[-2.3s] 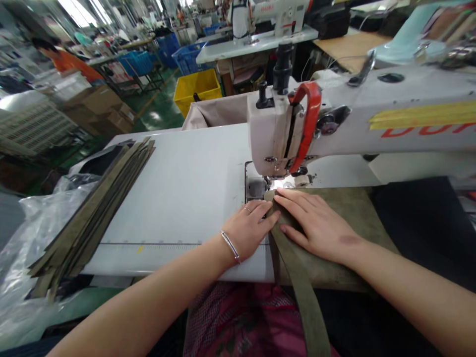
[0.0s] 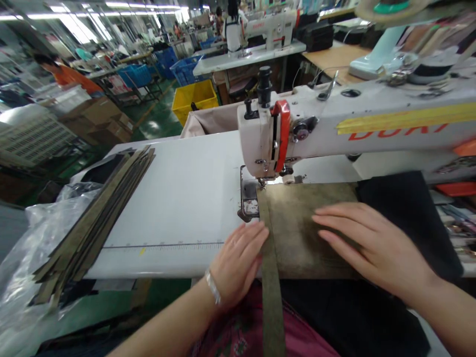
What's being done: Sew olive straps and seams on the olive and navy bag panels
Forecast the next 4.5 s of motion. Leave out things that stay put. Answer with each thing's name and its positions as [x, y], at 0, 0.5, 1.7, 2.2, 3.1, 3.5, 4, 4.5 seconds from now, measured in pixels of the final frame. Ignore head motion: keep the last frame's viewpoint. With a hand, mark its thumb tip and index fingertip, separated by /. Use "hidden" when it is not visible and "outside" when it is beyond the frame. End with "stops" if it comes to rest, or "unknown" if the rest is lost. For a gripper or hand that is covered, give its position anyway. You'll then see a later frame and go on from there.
olive and navy bag panel: [327, 248] [329, 259] [339, 285] [343, 284] [342, 275] [330, 258] [318, 235] [312, 217]
olive fabric strap: [270, 273] [273, 282] [282, 307] [249, 212] [284, 295] [282, 280] [277, 255] [272, 236]
left hand: [257, 259]/[271, 236] [264, 269]/[268, 272] outside/[304, 346] [269, 243]/[260, 258] [274, 277]/[283, 256] [270, 251]/[278, 234] [267, 224]/[274, 212] [262, 202]/[272, 194]
right hand: [332, 239]/[318, 221] [456, 276]/[454, 273] [332, 343]/[295, 319] outside/[303, 329] [339, 354]/[301, 334] [325, 318]/[291, 301] [310, 277]/[284, 265] [296, 250]/[278, 241]

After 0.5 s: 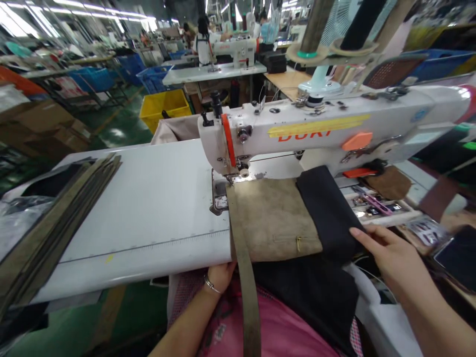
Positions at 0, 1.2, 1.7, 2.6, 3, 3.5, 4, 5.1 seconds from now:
olive and navy bag panel: [286, 238] [289, 252] [290, 249] [288, 241] [280, 231] [272, 215] [268, 203] [272, 221]
olive fabric strap: [245, 268] [251, 284] [219, 207] [248, 267] [244, 254] [239, 234] [236, 220] [227, 205]
left hand: [237, 258]/[242, 260] [268, 309]/[265, 304] [233, 227]/[229, 242] [240, 255]/[248, 237] [237, 235]/[244, 221] [235, 214]/[241, 204] [230, 197]/[239, 190] [207, 277]/[215, 266]
right hand: [355, 230]/[357, 229] [285, 296]/[258, 285] [290, 304]/[262, 288] [284, 295]/[259, 290] [275, 273]/[251, 267] [264, 246]/[246, 242] [256, 229]/[243, 225] [262, 234]/[246, 228]

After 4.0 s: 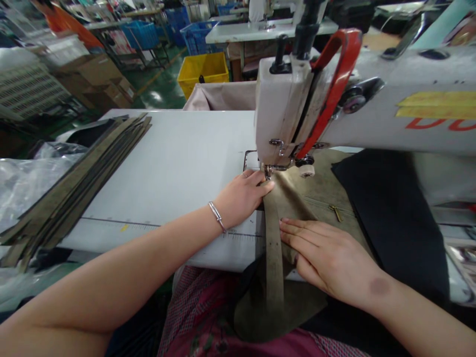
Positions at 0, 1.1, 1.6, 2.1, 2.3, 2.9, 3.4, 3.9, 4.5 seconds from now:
olive and navy bag panel: [320, 218] [322, 246] [314, 224] [324, 243] [307, 236] [296, 238] [296, 235] [294, 237] [292, 238]
olive fabric strap: [273, 233] [276, 221] [276, 221] [276, 221] [276, 221] [276, 221] [276, 221] [272, 227] [269, 213]
left hand: [265, 193]/[276, 186] [221, 290]/[230, 274] [245, 187]/[233, 196] outside [246, 342]/[232, 340] [250, 307]/[243, 263] [254, 249]/[241, 228] [241, 238]/[254, 207] [269, 217]/[265, 217]

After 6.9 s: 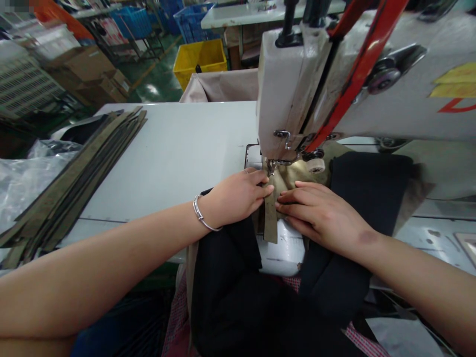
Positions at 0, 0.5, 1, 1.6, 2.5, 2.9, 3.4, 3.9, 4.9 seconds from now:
olive and navy bag panel: [297, 213] [295, 209] [291, 206] [286, 204] [288, 202] [286, 208] [288, 212] stops
olive fabric strap: [270, 193] [267, 193] [268, 194] [265, 192] [268, 190] [269, 189] [270, 191] [268, 195] [267, 184]
left hand: [267, 197]/[274, 191] [275, 342]/[282, 328] [204, 207]/[220, 206] [255, 198]/[260, 176] [262, 216]/[263, 202] [257, 196]/[265, 198] [260, 201]/[266, 199] [261, 205]/[259, 210] [272, 189]/[257, 202]
right hand: [288, 217]/[276, 212] [286, 217]/[279, 216] [286, 217]/[284, 219] [284, 220]/[275, 219] [283, 209]/[275, 208] [279, 197]/[270, 195] [279, 196]/[271, 194] [271, 206]/[275, 210] [290, 221]/[271, 216]

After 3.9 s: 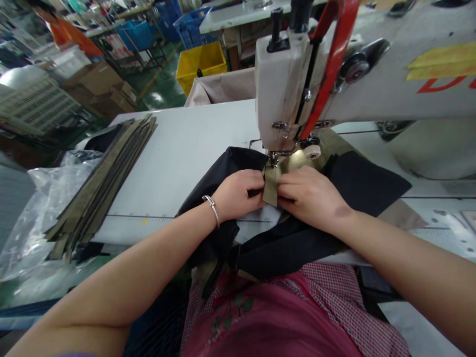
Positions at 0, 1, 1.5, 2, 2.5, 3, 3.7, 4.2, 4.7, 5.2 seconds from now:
olive and navy bag panel: [290, 198] [291, 200] [292, 196] [289, 198] [289, 193] [291, 194] [290, 194] [287, 190] stops
olive fabric strap: [271, 183] [271, 174] [274, 173] [273, 182] [273, 176] [270, 172] [273, 177] [274, 176] stops
left hand: [266, 194]/[264, 199] [275, 179]/[262, 193] [278, 186]/[264, 196] [270, 204]/[277, 200] [270, 193]/[277, 192] [273, 175]/[260, 189] [270, 192]/[277, 192] [270, 184]/[275, 184] [270, 178]/[275, 178] [269, 177]/[275, 178]
right hand: [275, 195]/[279, 199] [293, 208]/[275, 205] [292, 209]/[278, 206] [287, 202]/[276, 192] [288, 191]/[277, 185] [295, 192]/[277, 191] [293, 191]/[277, 186] [294, 182]/[276, 177] [296, 177]/[276, 173] [296, 175]/[277, 172]

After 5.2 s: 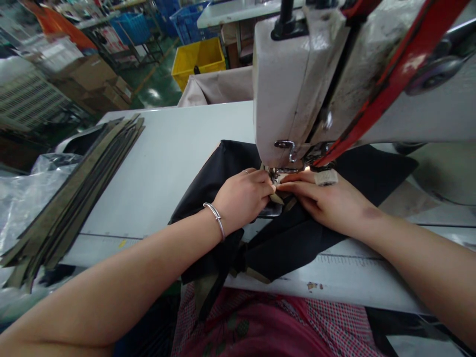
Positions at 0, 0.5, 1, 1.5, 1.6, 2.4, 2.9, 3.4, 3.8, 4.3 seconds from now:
olive and navy bag panel: [289, 206] [288, 204] [287, 205] [285, 209] [284, 210] [276, 201] [263, 210] [289, 220] [289, 216] [290, 215]
olive fabric strap: [275, 188] [275, 190] [275, 191] [276, 183] [277, 183] [266, 179] [274, 180] [277, 185] stops
left hand: [269, 194]/[276, 195] [269, 194]/[275, 195] [270, 195]/[275, 195] [265, 202]/[273, 191] [264, 201]/[271, 189] [256, 181]/[263, 178] [256, 188]/[265, 173] [264, 203]/[276, 187] stops
right hand: [300, 193]/[278, 189] [299, 194]/[275, 187] [299, 193]/[277, 188] [283, 197]/[281, 188] [283, 194]/[281, 188] [278, 192]/[273, 193] unknown

